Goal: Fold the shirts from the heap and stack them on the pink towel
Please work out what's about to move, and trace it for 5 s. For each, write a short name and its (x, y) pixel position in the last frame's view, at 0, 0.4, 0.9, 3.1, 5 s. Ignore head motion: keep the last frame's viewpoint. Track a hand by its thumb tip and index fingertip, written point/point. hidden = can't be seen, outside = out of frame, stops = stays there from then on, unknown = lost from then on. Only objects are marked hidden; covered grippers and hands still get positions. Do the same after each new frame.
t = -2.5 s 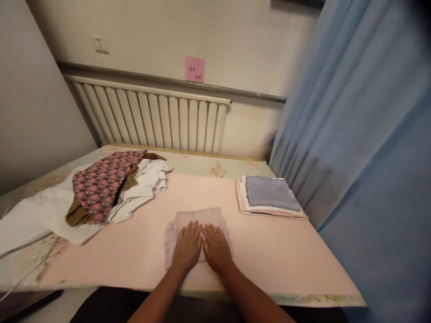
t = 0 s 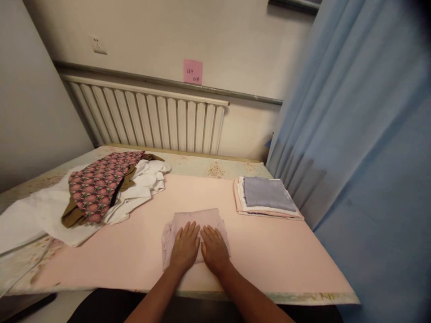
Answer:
pale pink folded shirt: (197, 234) (199, 236) (195, 237) (267, 189) (268, 195)
left hand: (196, 238)/(200, 227) (178, 237)/(179, 227) (169, 237)/(165, 244) (254, 185)/(252, 187) unknown
right hand: (204, 243)/(200, 231) (224, 241)/(222, 229) (220, 231)/(221, 236) (286, 184)/(287, 179) (215, 246)/(207, 242)

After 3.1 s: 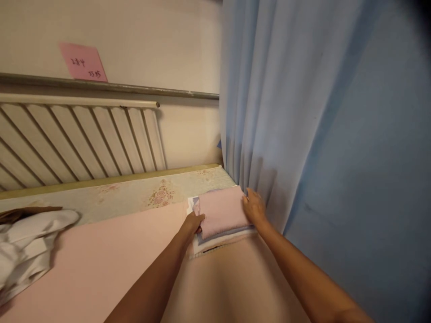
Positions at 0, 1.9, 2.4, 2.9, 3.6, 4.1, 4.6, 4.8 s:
pale pink folded shirt: (221, 213) (166, 298) stops
right hand: (242, 198)/(243, 189) outside outside outside outside outside outside outside

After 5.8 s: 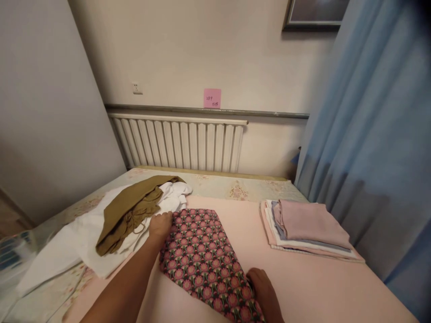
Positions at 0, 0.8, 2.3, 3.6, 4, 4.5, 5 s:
pink floral shirt with black collar: (203, 258) (212, 281) (231, 315) (225, 235) (228, 246) (232, 253) (232, 254)
left hand: (169, 217)/(172, 218) outside (159, 252)/(159, 251) (198, 265)/(202, 267) (194, 285)/(201, 284) (192, 296)/(200, 294) (190, 298)/(199, 293)
right hand: (251, 282)/(247, 284) (258, 272)/(251, 268) (295, 225)/(298, 223) unknown

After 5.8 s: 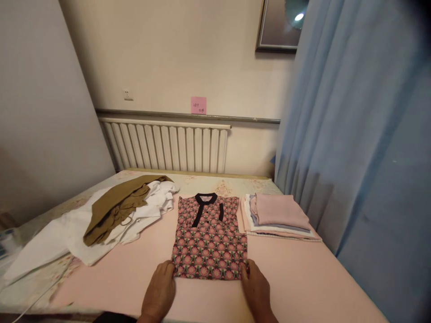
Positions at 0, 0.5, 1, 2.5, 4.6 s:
right hand: (245, 265)/(245, 265) (245, 265)/(245, 265) (245, 265)/(244, 264) (245, 265)/(245, 264) (240, 238)/(240, 232)

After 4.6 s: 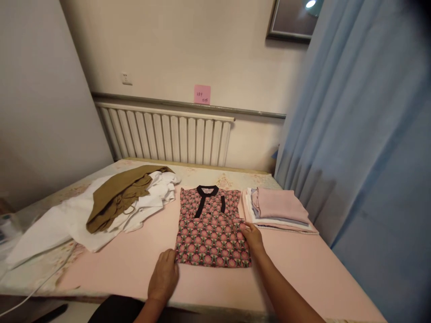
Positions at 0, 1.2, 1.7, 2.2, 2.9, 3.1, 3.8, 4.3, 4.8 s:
pink floral shirt with black collar: (211, 230) (209, 234) (210, 254) (211, 254) (211, 255) (211, 256) (210, 251) (208, 243) (206, 227)
left hand: (173, 262)/(178, 259) (172, 283)/(175, 283) (164, 320)/(169, 322) unknown
right hand: (242, 229)/(241, 224) (251, 276)/(246, 279) (265, 306)/(256, 309) (268, 305)/(268, 320) outside (268, 320)/(266, 321) (234, 276)/(232, 271) (230, 264)/(228, 265) (224, 215)/(223, 210)

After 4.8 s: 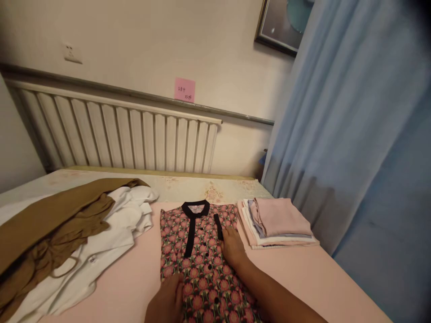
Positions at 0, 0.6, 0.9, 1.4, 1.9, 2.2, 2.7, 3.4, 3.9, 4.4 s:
pink floral shirt with black collar: (203, 265) (203, 261) (203, 262) (205, 273) (205, 273) (205, 273) (205, 275) (207, 270) stops
right hand: (225, 241)/(222, 234) (211, 239)/(206, 236) (210, 242)/(205, 235) (244, 245)/(239, 241) (240, 294)/(237, 292) (244, 294)/(238, 294) (240, 267)/(233, 266) (216, 227)/(216, 217) (223, 210)/(223, 207) (223, 209)/(222, 207)

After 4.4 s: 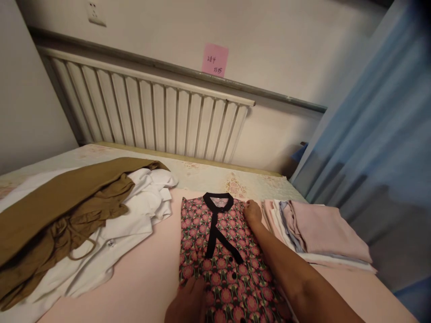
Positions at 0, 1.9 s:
left hand: (201, 293)/(207, 286) (196, 291)/(201, 300)
right hand: (248, 205)/(247, 202) (225, 241)/(220, 236)

